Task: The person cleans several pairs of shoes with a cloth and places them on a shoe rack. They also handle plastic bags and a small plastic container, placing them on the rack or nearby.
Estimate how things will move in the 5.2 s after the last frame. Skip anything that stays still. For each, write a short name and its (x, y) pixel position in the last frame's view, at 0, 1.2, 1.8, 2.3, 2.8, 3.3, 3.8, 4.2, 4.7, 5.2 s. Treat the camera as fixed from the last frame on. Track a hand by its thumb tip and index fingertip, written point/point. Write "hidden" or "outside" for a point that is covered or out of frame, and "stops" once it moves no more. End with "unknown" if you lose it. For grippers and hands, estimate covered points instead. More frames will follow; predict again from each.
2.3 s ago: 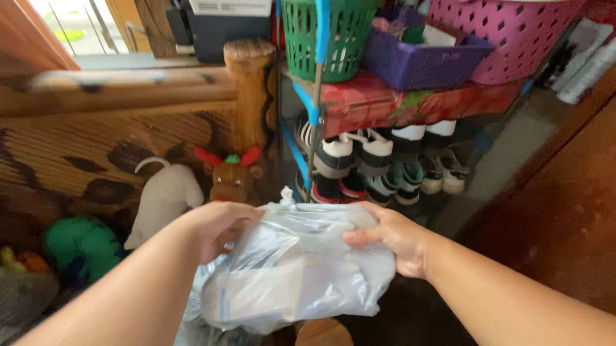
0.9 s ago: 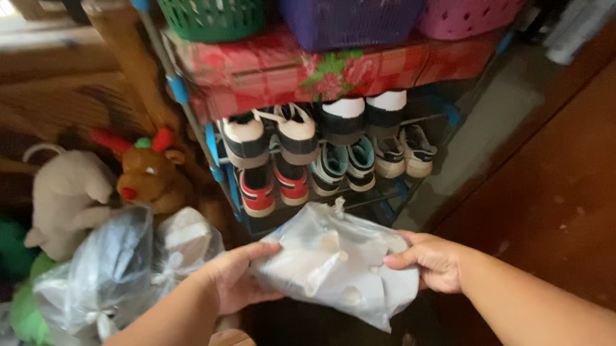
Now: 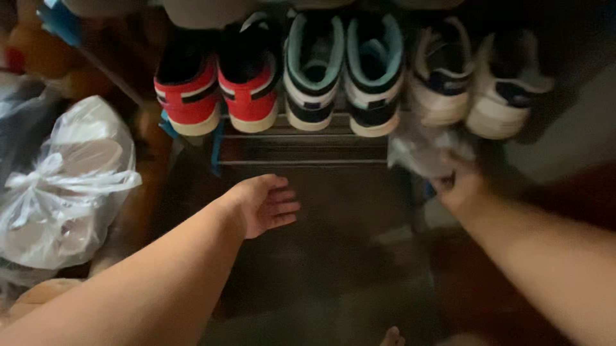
small knotted bag of dark shoes: (19, 125) outside outside (157, 196) (556, 113) outside outside outside stops
knotted bag of white sandals: (65, 187) (65, 187) (65, 187) (65, 187) (65, 187) (65, 187) (65, 187) (65, 187) (48, 189) (26, 184)
left hand: (277, 176)/(284, 182) outside outside outside outside outside outside (398, 169)/(403, 162) (11, 188)/outside outside
right hand: (447, 157)/(449, 149) outside/(25, 160) outside outside/(72, 227) unknown

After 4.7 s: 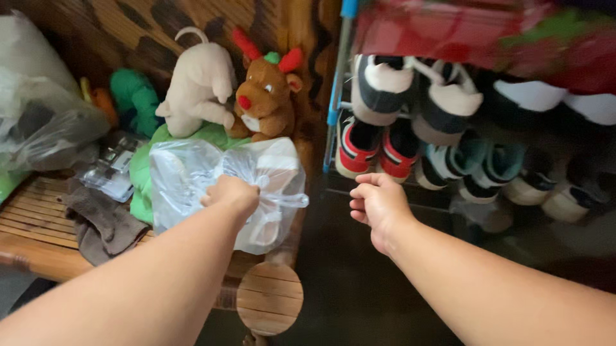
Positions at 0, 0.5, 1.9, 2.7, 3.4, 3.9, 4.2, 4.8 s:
knotted bag of white sandals: (265, 192) (247, 185) (454, 255) (436, 210) (422, 203) stops
knotted bag of dark tan-soled shoes: (183, 178) (183, 178) (183, 178) (183, 178) (183, 178) (192, 195) (191, 204) (276, 226)
left hand: (261, 189)/(238, 189) (239, 198)/(226, 200) (426, 261)/(393, 254) (417, 206)/(401, 198) (375, 217)/(377, 215) (213, 217)/(200, 222) (185, 178)/(190, 181) (301, 195)/(305, 199)
right hand: (356, 192)/(359, 180) (339, 198)/(340, 186) (451, 264)/(427, 262) (451, 207)/(439, 206) (405, 231)/(402, 229) (277, 216)/(277, 207) (244, 192)/(256, 189) (297, 231)/(294, 214)

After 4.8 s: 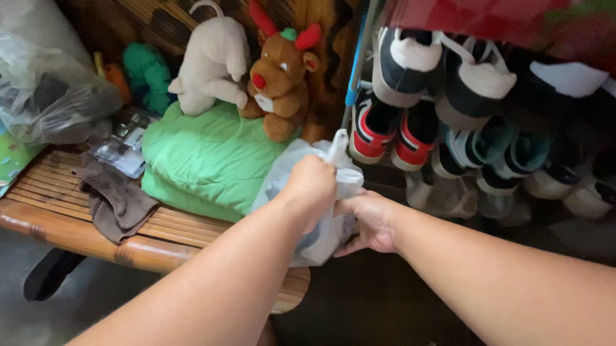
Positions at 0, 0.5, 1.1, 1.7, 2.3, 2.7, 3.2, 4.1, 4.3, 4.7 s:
knotted bag of dark tan-soled shoes: (308, 202) (312, 215) (375, 256) (392, 188) stops
clear plastic doorknob package: (123, 144) (123, 144) (123, 144) (123, 144) (123, 144) (123, 144) (123, 144) (106, 143) (114, 148) (112, 159)
left hand: (330, 176)/(333, 182) (280, 202)/(272, 199) (345, 246)/(343, 261) (363, 184)/(368, 188) (381, 196)/(379, 196) (300, 167)/(303, 161) (152, 146)/(158, 150) (105, 154)/(111, 177) (106, 159)/(110, 175) (89, 176)/(96, 191)
right hand: (327, 210)/(321, 196) (330, 233)/(335, 206) (408, 286)/(395, 282) (413, 199)/(408, 201) (398, 218)/(396, 217) (352, 199)/(343, 188) (206, 159)/(208, 154) (112, 138)/(121, 138) (105, 133)/(115, 133) (107, 115)/(122, 116)

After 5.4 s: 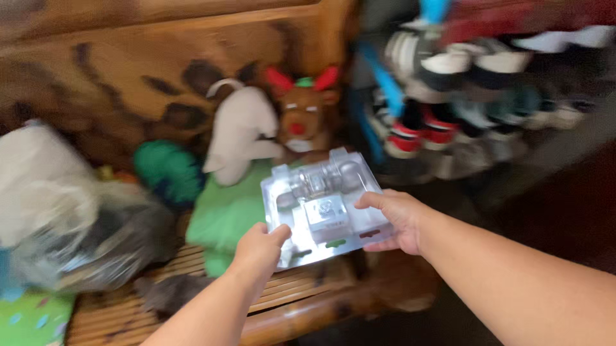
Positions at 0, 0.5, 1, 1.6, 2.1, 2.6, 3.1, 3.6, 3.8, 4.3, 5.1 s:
clear plastic doorknob package: (325, 209) (438, 220) (449, 224) (410, 201) hidden hidden hidden hidden hidden hidden hidden
large clear bag of dark footwear: (91, 235) (91, 235) (91, 235) (91, 235) (91, 235) (91, 235) (91, 235) (91, 235) (91, 235) (91, 235) (106, 244)
left hand: (287, 231)/(282, 238) (409, 214)/(404, 227) (432, 219)/(418, 227) (409, 223)/(404, 227) (404, 219)/(397, 223) (414, 210)/(403, 213) (432, 182)/(424, 178) (312, 184)/(310, 185) (257, 201)/(255, 203) (94, 198)/(32, 180) (34, 196)/(40, 201)
right hand: (357, 204)/(357, 200) (473, 222)/(462, 233) (476, 229)/(468, 235) (456, 216)/(458, 217) (450, 225)/(447, 221) (458, 208)/(456, 203) (460, 184)/(455, 177) (379, 175)/(369, 166) (332, 173)/(324, 164) (183, 185)/(187, 178) (67, 224)/(65, 226)

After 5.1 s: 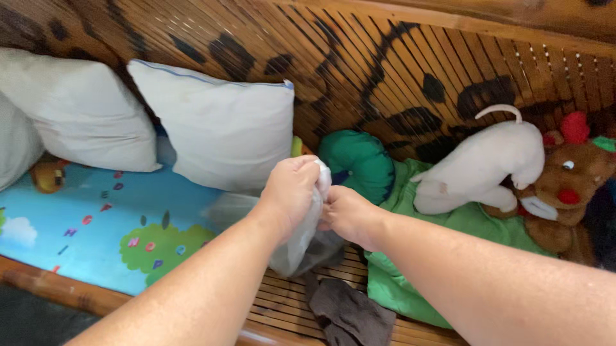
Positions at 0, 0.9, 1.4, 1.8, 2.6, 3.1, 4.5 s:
large clear bag of dark footwear: (294, 231) outside outside outside outside outside outside
left hand: (311, 173)/(317, 181) outside outside outside outside outside outside
right hand: (311, 209)/(301, 208) outside outside outside outside outside outside

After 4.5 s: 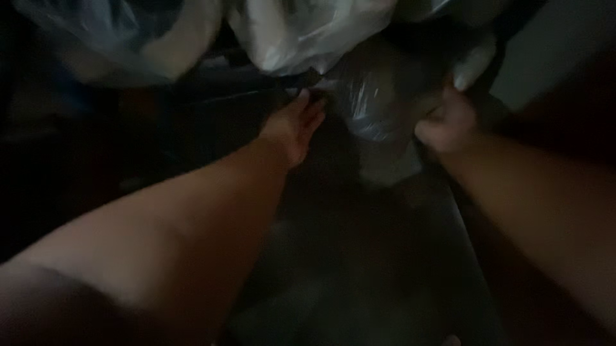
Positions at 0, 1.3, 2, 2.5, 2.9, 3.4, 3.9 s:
large clear bag of dark footwear: (390, 101) (355, 103) (355, 103) (358, 119) (349, 121) (372, 139) (451, 143)
left hand: (306, 93)/(305, 96) (241, 103)/(254, 115) (302, 132)/(311, 142) (322, 127)/(317, 131) (316, 142)/(307, 136) (337, 153)/(331, 137) (478, 86)/(489, 125)
right hand: (440, 86)/(427, 94) (354, 114)/(359, 123) (430, 136)/(436, 136) (404, 141)/(400, 147) (394, 140)/(387, 145) (425, 121)/(442, 150) outside/(560, 35)

